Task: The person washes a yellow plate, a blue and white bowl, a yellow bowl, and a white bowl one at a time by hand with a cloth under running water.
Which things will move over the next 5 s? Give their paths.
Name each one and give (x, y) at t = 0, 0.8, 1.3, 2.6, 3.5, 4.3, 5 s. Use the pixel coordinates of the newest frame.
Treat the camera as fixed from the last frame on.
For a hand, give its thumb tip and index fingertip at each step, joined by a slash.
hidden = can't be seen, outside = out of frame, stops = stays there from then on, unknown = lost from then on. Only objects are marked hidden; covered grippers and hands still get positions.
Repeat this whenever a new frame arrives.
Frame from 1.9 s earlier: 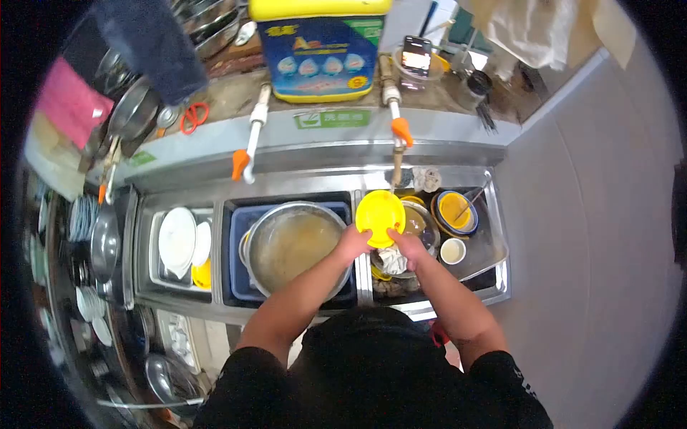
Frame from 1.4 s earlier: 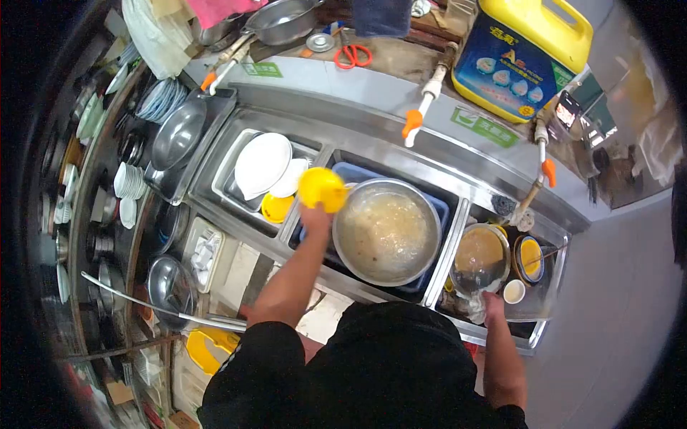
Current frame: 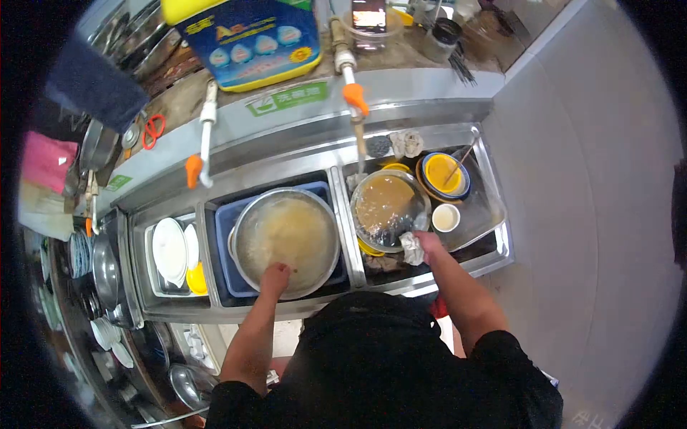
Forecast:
small yellow plate: (442, 173) (441, 171) (442, 166) (363, 183) (359, 185) stops
white dishcloth: (412, 248) (455, 192) (430, 188) (388, 176) (367, 201) (357, 213) (378, 202)
left hand: (286, 267)/(284, 269) (294, 292)/(294, 291) (300, 292)/(299, 290) (351, 196)/(356, 179) (352, 202)/(361, 186) (335, 178)/(343, 177) (344, 179)/(347, 168)
right hand: (413, 231)/(408, 232) (452, 175)/(456, 175) (419, 177)/(424, 180) (385, 184)/(393, 166) (374, 201)/(370, 194) (369, 217)/(362, 204) (382, 213)/(376, 206)

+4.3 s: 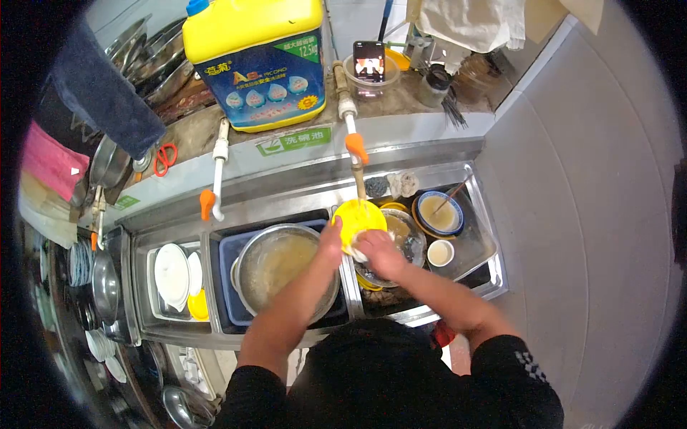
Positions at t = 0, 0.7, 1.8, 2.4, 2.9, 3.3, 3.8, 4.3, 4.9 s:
small yellow plate: (359, 225) (360, 227) (362, 221) (358, 227) (345, 232) (346, 217) (349, 225) (349, 226) (191, 295)
white dishcloth: (357, 250) (377, 240) (368, 244) (364, 207) (342, 209) (378, 217) (362, 212) (359, 236) (399, 278)
left hand: (336, 217)/(344, 216) (345, 218)/(348, 208) (348, 226)/(346, 215) (362, 235)/(367, 220) (337, 207)/(353, 205) (322, 206)/(343, 200) (332, 211)/(351, 208) (345, 220)/(355, 216) (202, 295)/(198, 295)
right hand: (368, 254)/(362, 242) (380, 250)/(375, 244) (377, 245)/(372, 237) (359, 213)/(367, 200) (349, 220)/(347, 211) (377, 229)/(376, 222) (359, 223)/(358, 210) (369, 242)/(363, 234) (403, 262)/(393, 264)

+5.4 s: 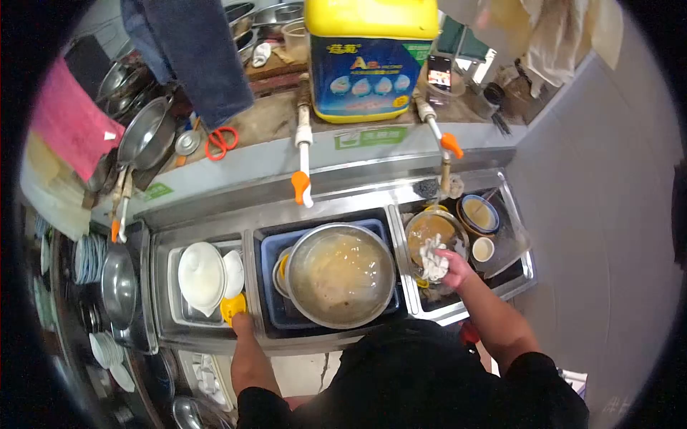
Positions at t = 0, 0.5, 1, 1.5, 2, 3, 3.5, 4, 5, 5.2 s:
white dishcloth: (433, 258) (401, 213) (359, 8) outside (378, 70) (479, 224) (483, 233) stops
left hand: (247, 313)/(244, 315) (254, 252)/(251, 239) outside outside (326, 27)/(330, 15) (481, 215)/(476, 213) (487, 216)/(482, 213) (470, 214)/(469, 223) (433, 260)/(428, 263) (437, 259)/(432, 261)
right hand: (439, 246)/(426, 247) (419, 193)/(399, 191) outside outside (404, 50)/(365, 43) (483, 225)/(470, 223) (489, 208)/(475, 210) (476, 221)/(467, 223) (480, 229)/(479, 228) (479, 227)/(479, 225)

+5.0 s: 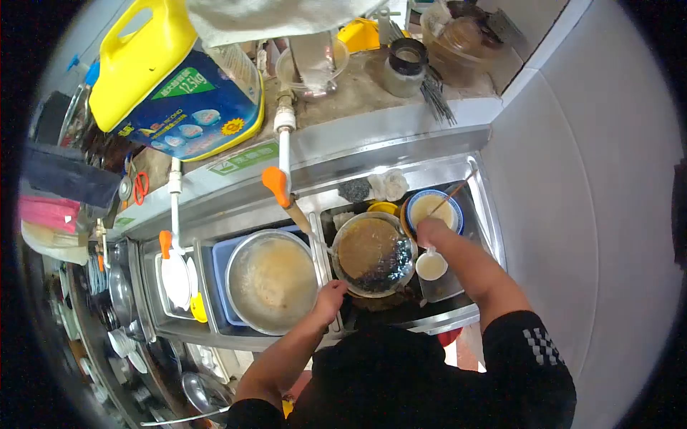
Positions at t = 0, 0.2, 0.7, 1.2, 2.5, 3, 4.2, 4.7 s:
white dishcloth: (428, 248) (432, 247) (471, 234) (349, 310) (311, 239) (302, 245) (332, 273) (312, 276)
blue and white bowl: (435, 213) (436, 215) (433, 225) (321, 260) (336, 251) (333, 242) (310, 247) (317, 238)
left hand: (347, 283)/(346, 284) (350, 285)/(349, 283) (341, 289)/(345, 290) (305, 278)/(320, 267) (308, 274)/(318, 258) (308, 270)/(318, 255) (283, 248)/(300, 238) (297, 254)/(306, 240)
right hand: (424, 243)/(426, 240) (426, 239)/(428, 235) (448, 221)/(442, 218) (324, 299)/(333, 288) (321, 250)/(320, 236) (293, 247)/(307, 236) (338, 275)/(326, 269) (326, 283)/(317, 275)

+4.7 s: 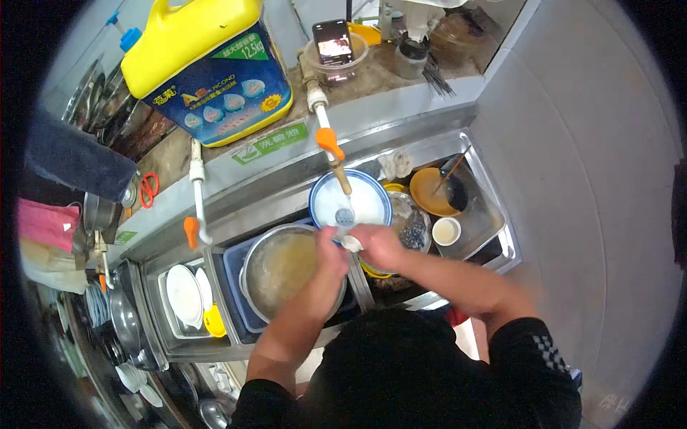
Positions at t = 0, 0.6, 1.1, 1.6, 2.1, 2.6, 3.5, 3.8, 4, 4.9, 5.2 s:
white dishcloth: (352, 243) (382, 250) (392, 224) (403, 196) (328, 196) (324, 198) (373, 218) (368, 211) (365, 216) (343, 195) (351, 200)
blue and white bowl: (350, 208) (364, 224) (377, 232) (360, 212) (344, 218) (346, 219) (340, 206) (344, 206) (339, 213) (345, 222) (343, 221)
left hand: (332, 226)/(336, 216) (344, 220)/(346, 217) (374, 202)/(367, 197) (324, 208)/(340, 204) (339, 225)/(343, 210) (346, 225)/(345, 210) (309, 205)/(327, 196) (324, 209)/(338, 202) (319, 217)/(330, 209) (337, 233)/(342, 220) (335, 224)/(338, 215)
right hand: (366, 249)/(357, 242) (385, 252)/(377, 243) (369, 244)/(364, 229) (392, 203)/(385, 195) (332, 213)/(331, 195) (330, 203)/(330, 195) (363, 223)/(363, 206) (367, 212)/(374, 199) (368, 213)/(371, 199) (344, 204)/(343, 199) (349, 201)/(360, 184)

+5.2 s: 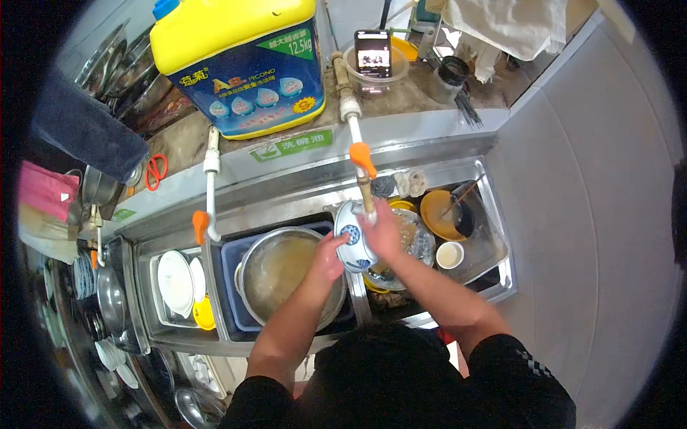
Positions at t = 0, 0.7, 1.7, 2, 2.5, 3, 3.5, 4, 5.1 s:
white dishcloth: (367, 216) (384, 236) (400, 248) (392, 249) (390, 244) (404, 252) (375, 272) (452, 252) (450, 274)
blue and white bowl: (356, 235) (357, 218) (369, 229) (373, 237) (372, 213) (379, 232) (372, 232) (391, 237) (315, 238)
left hand: (349, 237)/(352, 228) (345, 221)/(350, 214) (358, 201)/(368, 205) (366, 198)/(366, 204) (358, 228)/(347, 209) (365, 210)/(379, 220) (354, 248)/(356, 242) (368, 256)/(367, 246) (293, 240)/(288, 229)
right hand: (365, 216)/(378, 200) (384, 237)/(389, 226) (389, 246)/(383, 235) (381, 243)/(379, 235) (389, 222)/(385, 214) (393, 247)/(389, 238) (382, 275)/(371, 262) (449, 254)/(451, 244) (446, 274)/(448, 265)

